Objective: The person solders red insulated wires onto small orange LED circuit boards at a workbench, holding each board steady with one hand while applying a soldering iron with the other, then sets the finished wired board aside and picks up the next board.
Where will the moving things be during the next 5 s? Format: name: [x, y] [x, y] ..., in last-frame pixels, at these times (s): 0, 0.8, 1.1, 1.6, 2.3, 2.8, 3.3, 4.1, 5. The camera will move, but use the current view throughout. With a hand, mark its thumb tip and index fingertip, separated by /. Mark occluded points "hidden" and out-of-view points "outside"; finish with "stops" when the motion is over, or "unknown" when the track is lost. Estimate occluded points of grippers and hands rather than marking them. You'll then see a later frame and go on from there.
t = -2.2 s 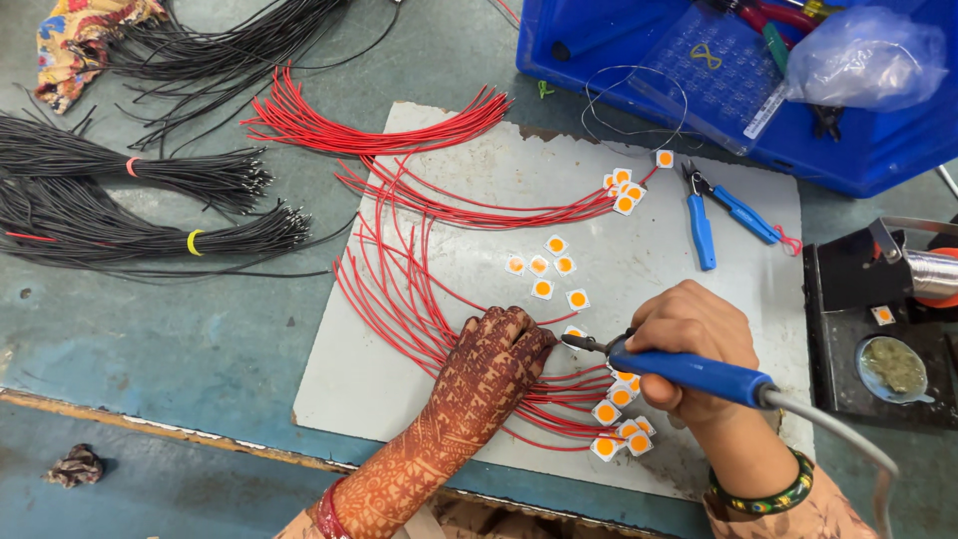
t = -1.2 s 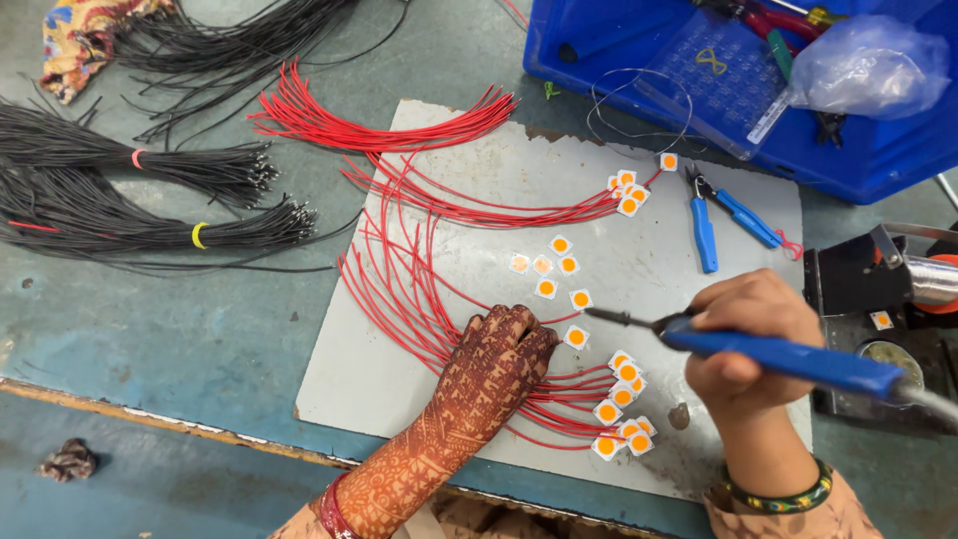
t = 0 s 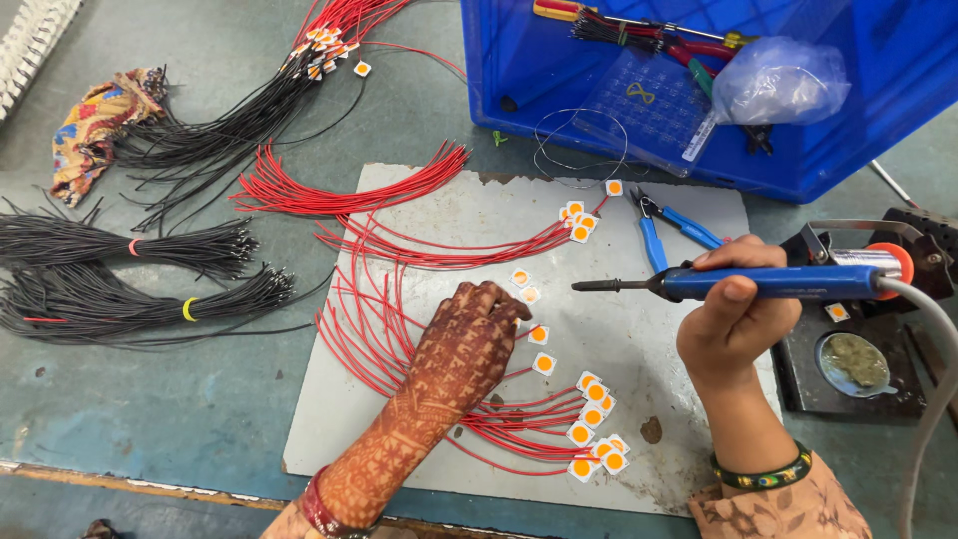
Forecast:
blue soldering iron: [733, 283] [725, 297] [705, 315] [649, 348] [641, 351] [632, 363] [637, 361] [628, 364] [636, 366]
red insulated wire: [422, 328] [425, 329] [422, 337] [426, 341] [427, 340] [427, 342] stops
left hand: [508, 334]/[520, 317] [519, 347]/[513, 336] [510, 356]/[516, 335] [510, 374]/[517, 349] [511, 372]/[522, 348] [520, 372]/[523, 351] stops
right hand: [736, 286]/[710, 268] [736, 310]/[707, 279] [703, 332]/[688, 291] [624, 367]/[620, 324] [610, 369]/[611, 328] [593, 382]/[602, 335] [595, 376]/[605, 331] [584, 383]/[598, 337] [597, 389]/[607, 337]

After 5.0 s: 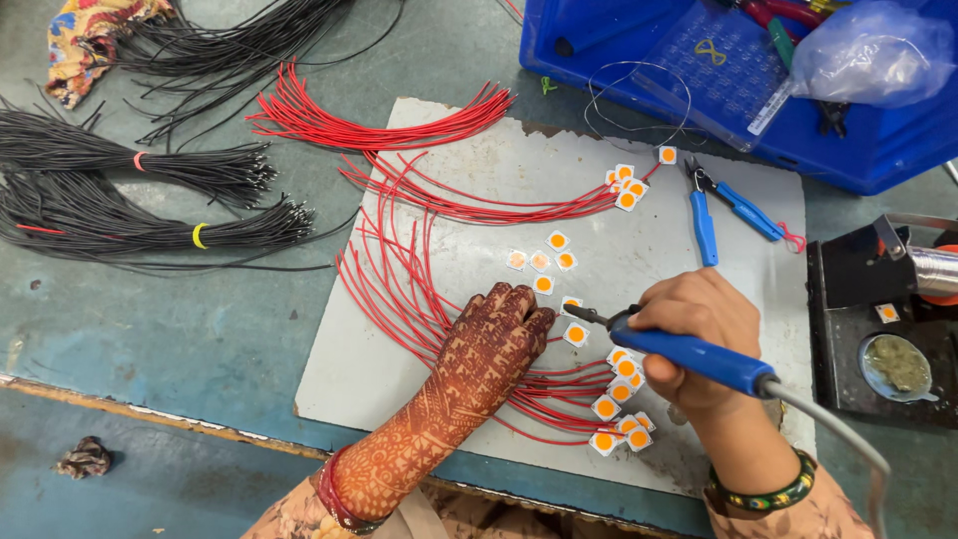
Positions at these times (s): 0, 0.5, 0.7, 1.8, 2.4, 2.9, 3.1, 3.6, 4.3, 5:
blue soldering iron: [677, 347] [646, 344] [636, 347] [812, 255] [807, 258] [815, 254] [803, 255] [785, 266] [721, 341] [685, 357]
orange LED board: [543, 284] [543, 284] [543, 284] [541, 284] [547, 321] [558, 323] stops
red insulated wire: hidden hidden hidden hidden hidden hidden hidden [358, 116] [401, 332] [407, 335]
left hand: [538, 341]/[546, 316] [542, 340]/[549, 317] [542, 339]/[550, 314] [526, 294]/[518, 265] [530, 328]/[534, 301] [516, 256]/[519, 227] [454, 130]/[450, 118] [451, 60]/[453, 53] [520, 356]/[526, 334] [522, 362]/[533, 336]
right hand: [635, 367]/[645, 314] [597, 362]/[617, 319] [595, 362]/[611, 318] [767, 250]/[819, 234] [768, 256]/[810, 239] [780, 255]/[820, 237] [780, 258]/[806, 237] [772, 277]/[781, 246] [703, 363]/[701, 304] [641, 375]/[648, 324]

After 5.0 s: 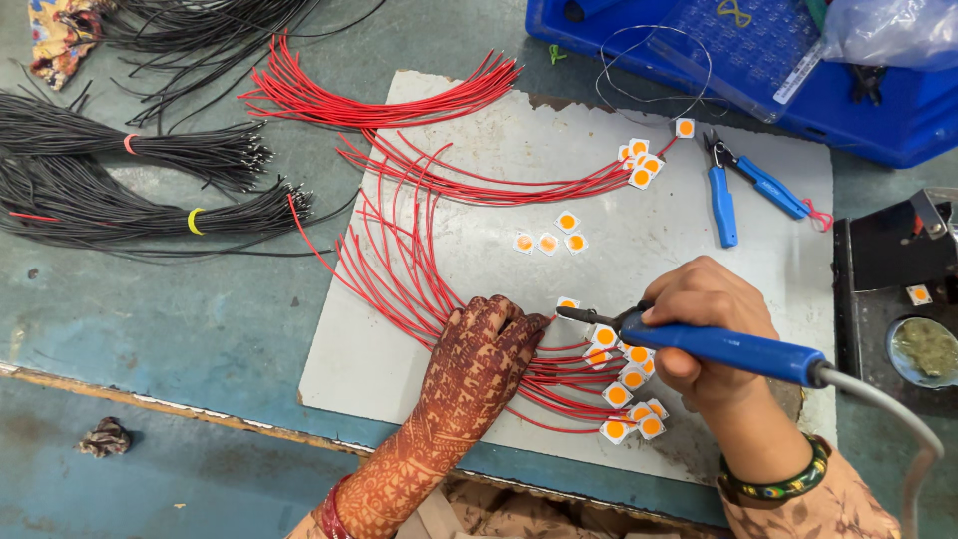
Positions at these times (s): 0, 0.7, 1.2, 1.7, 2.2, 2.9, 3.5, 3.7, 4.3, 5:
blue soldering iron: [700, 343] [693, 354] [627, 362] [741, 336] [821, 305] [828, 293] [826, 299] [846, 295] [837, 296] [832, 310]
orange LED board: [567, 307] [567, 307] [567, 307] [567, 306] [596, 323] [612, 334] stops
red insulated wire: [412, 319] [415, 321] [417, 320] [417, 320] [441, 332] hidden hidden hidden hidden hidden
red insulated wire: hidden hidden hidden hidden hidden [363, 118] [401, 137] [439, 219] [432, 263] [432, 298]
left hand: [529, 345]/[541, 319] [531, 347]/[547, 317] [534, 345]/[547, 316] [533, 344]/[546, 316] [554, 357]/[569, 335] [472, 120]/[463, 98] [509, 138]/[502, 111] [553, 244]/[546, 216] [547, 289]/[548, 261] [542, 302]/[555, 275]
right hand: [654, 363]/[661, 308] [646, 371]/[653, 313] [564, 366]/[599, 327] [701, 352]/[709, 291] [886, 329]/[848, 286] [849, 312]/[829, 277] [817, 310]/[807, 274] [845, 308]/[828, 272] [849, 312]/[830, 272] [899, 336]/[862, 291]

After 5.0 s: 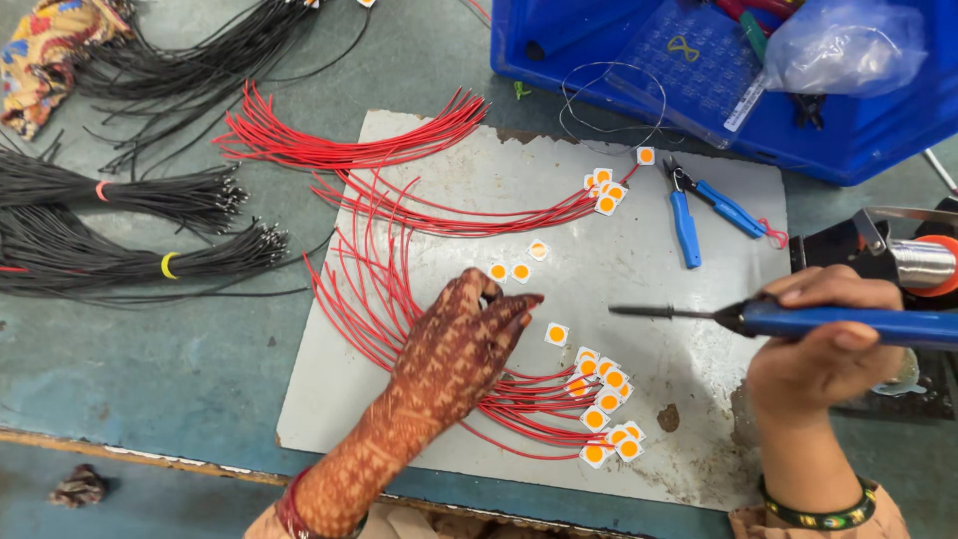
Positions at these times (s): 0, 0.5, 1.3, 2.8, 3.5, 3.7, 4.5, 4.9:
blue soldering iron: [793, 322] [737, 322] [702, 357] [653, 376] [739, 264] [778, 213] [738, 232] [783, 213]
orange LED board: [557, 334] [557, 334] [557, 334] [557, 334] [567, 339] [574, 348] stops
red insulated wire: [412, 326] [418, 350] [412, 356] [420, 351] [421, 353] hidden hidden hidden
left hand: [520, 326]/[532, 298] [536, 366]/[538, 347] [525, 359]/[538, 334] [538, 353]/[540, 331] [536, 371]/[545, 345] [518, 332]/[519, 305] [441, 124]/[435, 119] [513, 234]/[499, 192]
right hand: [853, 345]/[820, 302] [727, 350]/[708, 288] [667, 382]/[662, 320] [596, 392]/[615, 335] [788, 291]/[781, 247] [782, 227]/[816, 210] [698, 227]/[731, 209] [757, 199]/[777, 199]

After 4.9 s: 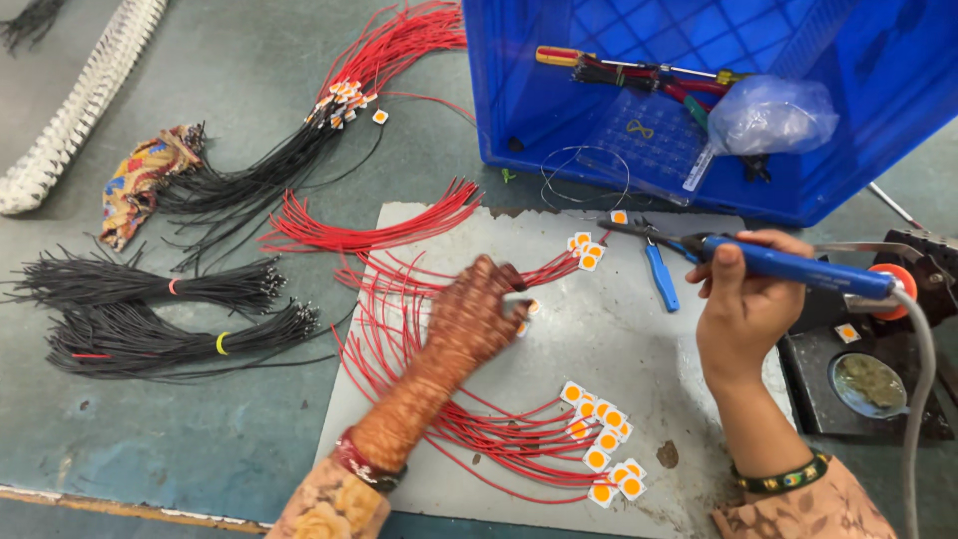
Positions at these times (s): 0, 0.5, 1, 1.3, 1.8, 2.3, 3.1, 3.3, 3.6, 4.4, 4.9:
blue soldering iron: [751, 258] [749, 263] [726, 336] [699, 375] [666, 392] [647, 397] [648, 394] [686, 377] [709, 315] [694, 294] [684, 287]
orange LED board: [533, 308] [533, 308] [533, 308] [533, 308] [533, 308] [533, 308] [533, 308] [533, 308] [557, 387] [567, 391] [567, 391]
red insulated wire: [427, 286] [453, 356] [437, 378] [441, 385] [443, 383] [446, 383] [449, 380] [448, 380] [450, 387] hidden hidden
left hand: [518, 297]/[502, 261] [556, 369]/[547, 351] [519, 393]/[523, 373] [522, 403]/[527, 385] [521, 403]/[528, 386] [522, 404]/[530, 383] [525, 402]/[534, 376] [524, 401]/[533, 376] [534, 417]/[542, 395] [458, 191]/[448, 186] [454, 211]/[449, 195]
right hand: [724, 247]/[746, 245] [739, 256]/[750, 251] [730, 353]/[707, 315] [672, 399]/[670, 344] [626, 417]/[636, 361] [604, 414]/[615, 366] [597, 407]/[615, 364] [664, 393]/[676, 346] [724, 329]/[724, 297] [677, 299]/[682, 275] [668, 288]/[671, 268]

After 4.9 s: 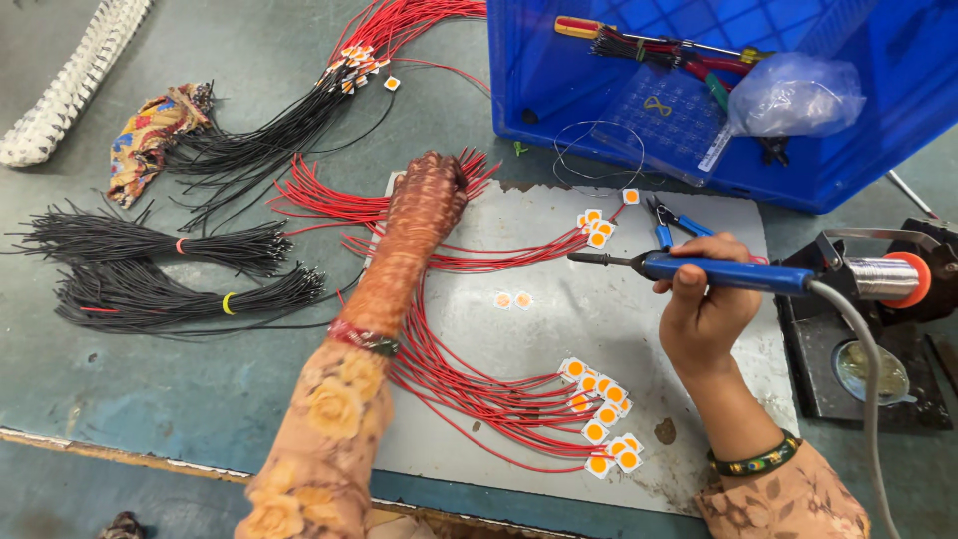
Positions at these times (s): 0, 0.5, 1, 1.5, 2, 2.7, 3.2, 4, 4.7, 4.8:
blue soldering iron: [696, 271] [723, 252] [728, 247] [728, 250] [728, 249] [722, 300] [717, 322] [688, 368] [665, 376] [654, 381]
orange LED board: [524, 299] [524, 299] [532, 323] [538, 333] [539, 331] [546, 354] stops
red insulated wire: [374, 207] [421, 295] [440, 318] [443, 322] [443, 322] [419, 356] [415, 372] stops
left hand: [465, 187]/[459, 170] [532, 319]/[514, 287] [526, 328]/[522, 302] [536, 341]/[527, 317] [540, 342]/[526, 312] [510, 361]/[517, 338] [529, 378]/[531, 361] [525, 386]/[530, 366] stops
right hand: [681, 271]/[683, 251] [735, 247]/[714, 241] [751, 237]/[721, 240] [750, 244]/[721, 243] [749, 245]/[722, 242] [734, 311]/[710, 284] [730, 340]/[712, 300] [664, 388]/[666, 337] [631, 397]/[640, 345] [615, 406]/[630, 348]

